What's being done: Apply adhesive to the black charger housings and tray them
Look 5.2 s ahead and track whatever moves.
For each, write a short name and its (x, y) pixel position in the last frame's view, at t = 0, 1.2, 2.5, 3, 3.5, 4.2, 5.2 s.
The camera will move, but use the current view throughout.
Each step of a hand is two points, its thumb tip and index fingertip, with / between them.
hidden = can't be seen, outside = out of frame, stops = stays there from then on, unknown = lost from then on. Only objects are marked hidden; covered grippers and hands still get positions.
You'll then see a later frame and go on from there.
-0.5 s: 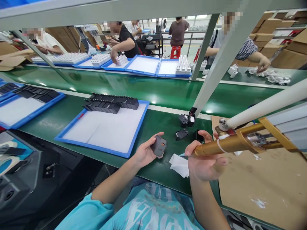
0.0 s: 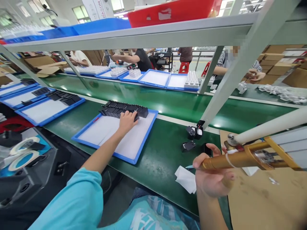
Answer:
gold adhesive dispenser: (247, 157) (247, 160) (237, 156) (230, 153) (231, 152) (243, 156) (245, 158)
black charger housing: (189, 146) (166, 157) (168, 167) (172, 165) (169, 162) (169, 158) (170, 162)
left hand: (138, 120)/(136, 113) (166, 163)/(170, 152) (173, 173)/(171, 163) (178, 172)/(177, 160) (172, 168)/(174, 155) (170, 162)/(176, 153) (172, 163)/(175, 159)
right hand: (234, 172)/(224, 149) (234, 174)/(222, 150) (217, 169)/(205, 145) (209, 165)/(201, 142) (219, 167)/(206, 143) (229, 169)/(217, 146) (232, 170)/(218, 148)

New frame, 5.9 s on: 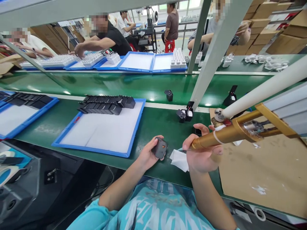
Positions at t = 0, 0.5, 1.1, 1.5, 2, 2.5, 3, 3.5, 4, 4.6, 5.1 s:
black charger housing: (160, 148) (152, 143) (119, 104) (120, 109) stops
black charger housing: (169, 96) (169, 96) (169, 96) (147, 90) (156, 107) (149, 137) (150, 136) (153, 146) (153, 143) stops
black charger housing: (230, 98) (230, 98) (230, 98) (230, 98) (230, 98) (230, 98) (230, 98) (230, 98) (230, 98) (170, 111) (166, 119)
left hand: (158, 138)/(162, 138) (149, 136)/(155, 132) (126, 108)/(125, 100) (153, 98)/(149, 85) (155, 121)/(159, 107) (151, 144)/(157, 131) (150, 140)/(151, 127) (154, 145)/(161, 136) (165, 105)/(162, 96) (165, 119)/(169, 110) (172, 122)/(171, 118)

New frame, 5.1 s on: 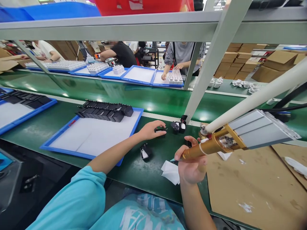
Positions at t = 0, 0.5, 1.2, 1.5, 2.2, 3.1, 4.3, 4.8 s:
gold adhesive dispenser: (216, 142) (215, 143) (213, 144) (213, 144) (214, 143) (216, 146) (207, 145) (199, 146)
black charger housing: (160, 129) (164, 129) (161, 135) (161, 135) (163, 136) (156, 160) (156, 162) (159, 162)
left hand: (166, 132)/(166, 129) (169, 133)/(167, 128) (168, 122)/(162, 125) (162, 122)/(158, 127) (163, 142)/(164, 132) (159, 165)/(155, 148) (158, 166)/(155, 158) (164, 167)/(161, 157)
right hand: (205, 156)/(197, 141) (204, 157)/(198, 140) (204, 157)/(198, 141) (204, 156)/(198, 141) (204, 156)/(198, 141) (201, 158)/(193, 140) (195, 160)/(186, 137) (184, 159)/(174, 146)

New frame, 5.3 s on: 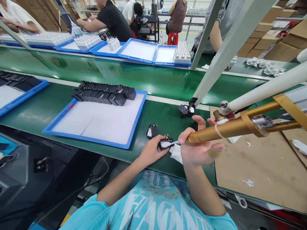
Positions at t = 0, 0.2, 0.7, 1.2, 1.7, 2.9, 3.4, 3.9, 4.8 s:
gold adhesive dispenser: (237, 127) (242, 129) (247, 130) stops
black charger housing: (165, 144) (165, 142) (168, 140) (169, 143) (169, 143) (170, 141) (173, 144) (173, 145) (174, 141)
left hand: (168, 149)/(168, 139) (170, 147)/(168, 132) (168, 142)/(175, 136) (172, 145)/(176, 137) (169, 144)/(175, 137) (171, 144)/(176, 137) (171, 145)/(179, 135) (175, 147)/(177, 141) (174, 148)/(178, 136)
right hand: (223, 143)/(209, 120) (231, 145)/(217, 123) (236, 147)/(221, 126) (234, 146)/(222, 127) (233, 145)/(222, 127) stops

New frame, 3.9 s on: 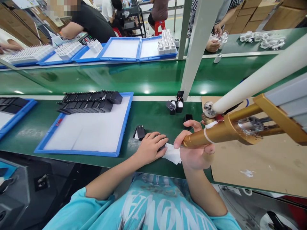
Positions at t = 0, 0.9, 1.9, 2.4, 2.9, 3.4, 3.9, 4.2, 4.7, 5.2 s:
gold adhesive dispenser: (225, 129) (227, 127) (226, 128) (231, 127) (228, 126) (206, 120) (205, 123) (205, 122) (199, 123) (204, 120)
black charger housing: (140, 133) (140, 133) (140, 133) (140, 133) (142, 133) (147, 137) (152, 147) (152, 146) (158, 145) (155, 142)
black charger housing: (162, 146) (161, 143) (110, 109) (109, 107) stops
left hand: (166, 147)/(168, 141) (165, 149)/(168, 135) (115, 112)/(105, 100) (132, 121)/(127, 109) (138, 131)/(139, 125) (150, 142)/(147, 134) (154, 152)/(152, 143) (155, 152)/(152, 143) (162, 150)/(159, 139) (156, 147)/(156, 138)
right hand: (212, 143)/(201, 125) (213, 143)/(202, 123) (215, 142)/(204, 122) (213, 142)/(205, 122) (211, 142)/(203, 122) (185, 140)/(182, 118) (183, 139)/(174, 125) (182, 141)/(176, 118) (174, 142)/(168, 122) (187, 139)/(177, 117)

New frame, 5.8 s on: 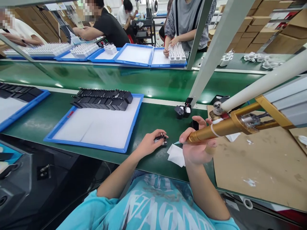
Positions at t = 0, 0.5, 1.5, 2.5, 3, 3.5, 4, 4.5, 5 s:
black charger housing: (161, 139) (163, 143) (156, 139) (140, 129) (125, 97) (126, 105) stops
black charger housing: hidden (165, 92) (165, 92) (165, 92) (165, 92) (163, 90) (158, 129) (160, 136) (150, 140)
left hand: (163, 139)/(167, 133) (165, 144)/(170, 135) (155, 130)/(159, 130) (142, 128)/(143, 120) (130, 102)/(128, 94) (164, 96)/(165, 90) (159, 133)/(161, 127) (166, 141)/(172, 135) (158, 144)/(159, 128)

